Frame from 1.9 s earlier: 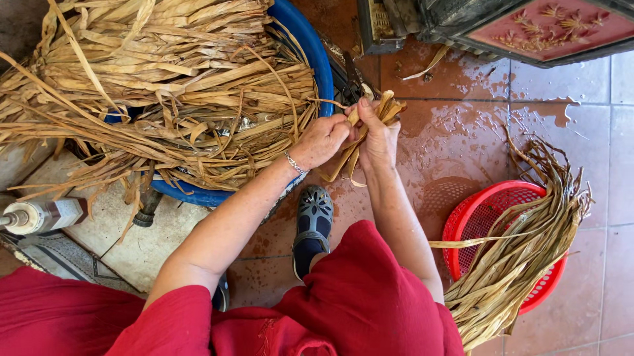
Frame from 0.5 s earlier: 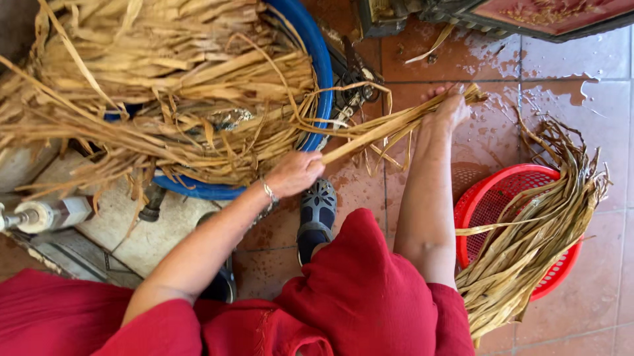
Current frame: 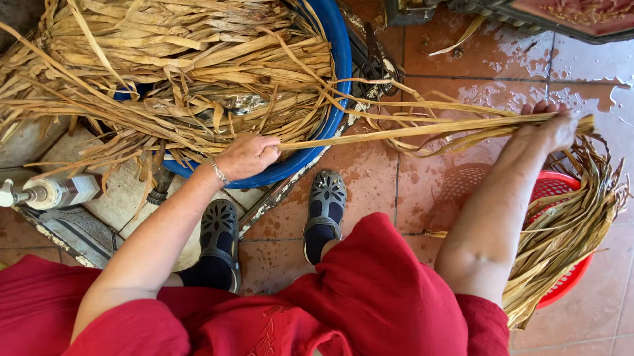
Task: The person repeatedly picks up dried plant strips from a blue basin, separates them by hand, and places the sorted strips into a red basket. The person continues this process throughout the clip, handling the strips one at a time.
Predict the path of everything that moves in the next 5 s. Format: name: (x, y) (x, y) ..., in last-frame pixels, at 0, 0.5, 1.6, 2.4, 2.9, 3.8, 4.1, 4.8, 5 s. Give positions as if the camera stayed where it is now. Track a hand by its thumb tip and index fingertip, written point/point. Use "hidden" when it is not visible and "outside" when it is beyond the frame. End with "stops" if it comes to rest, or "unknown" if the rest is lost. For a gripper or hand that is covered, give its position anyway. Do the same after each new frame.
bundle of dried plant strips: (495, 127) (498, 93) (382, 120) (452, 119) (508, 125) (513, 111) (444, 126) stops
dried plant strip: (396, 133) (402, 71) hidden hidden hidden hidden hidden hidden hidden
dried plant strip: hidden hidden (381, 88) (370, 135) (376, 124) hidden hidden hidden hidden
dried plant strip: hidden hidden hidden hidden hidden hidden (255, 12) (278, 87) (283, 104)
left hand: (280, 149)/(275, 154) (279, 138)/(276, 127) (380, 92)/(375, 113) (314, 152)/(307, 160) (251, 140)/(245, 146) (259, 121)/(259, 122) (256, 49)/(262, 36) unknown
right hand: (569, 114)/(561, 109) (613, 84)/(595, 78) (397, 72)/(387, 75) (497, 99)/(499, 99) (602, 111)/(598, 107) (632, 113)/(624, 114) (470, 80)/(477, 79) (463, 78)/(467, 78) (470, 79)/(471, 79)

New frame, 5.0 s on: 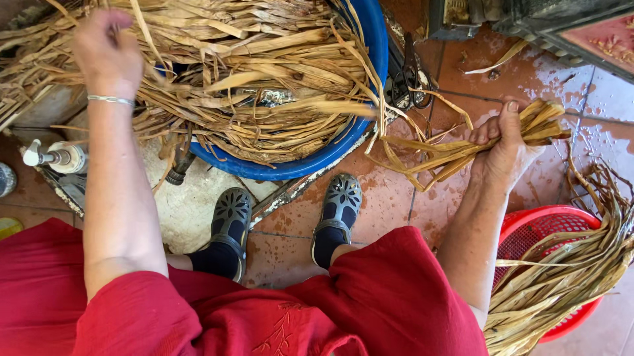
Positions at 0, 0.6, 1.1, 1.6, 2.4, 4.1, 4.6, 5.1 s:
bundle of dried plant strips: (474, 145) (461, 152) (461, 159) (412, 147) (414, 138) (567, 129) (543, 159) (427, 132)
dried plant strip: hidden hidden hidden (350, 82) (417, 97) hidden hidden hidden
dried plant strip: hidden hidden hidden hidden hidden hidden (326, 109) (402, 105)
left hand: (134, 38)/(131, 20) (269, 144)/(281, 136) (293, 130)/(293, 132) (338, 92)/(342, 92) (417, 110)/(417, 106) (307, 125)/(310, 120) (316, 125)/(314, 128) (376, 122)/(382, 129)
right hand: (511, 105)/(511, 105) (480, 117)/(483, 116) (467, 128)/(467, 129) (407, 112)/(405, 110) (428, 100)/(420, 93) outside outside (432, 91)/(429, 92)

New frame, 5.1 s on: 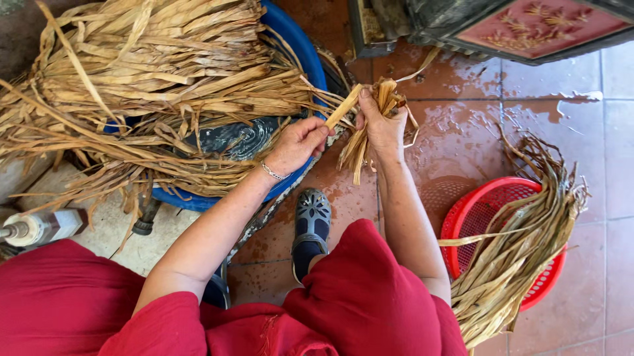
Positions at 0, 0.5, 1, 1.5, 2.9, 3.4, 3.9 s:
bundle of dried plant strips: (369, 127) (368, 134) (401, 126) (433, 138) hidden (468, 132) (373, 138)
dried plant strip: (343, 108) (363, 102) (387, 121) (377, 146) hidden (399, 129) hidden
dried plant strip: hidden hidden hidden hidden hidden (257, 136) (355, 113)
left hand: (326, 128)/(333, 133) (364, 108)/(364, 118) (363, 137)/(355, 153) (330, 167)/(323, 174) (278, 142)/(275, 134) (249, 152)/(246, 150) (349, 125)/(349, 118)
right hand: (362, 91)/(362, 92) (374, 95)/(374, 96) (425, 88)/(423, 86) (478, 101)/(477, 98) unknown

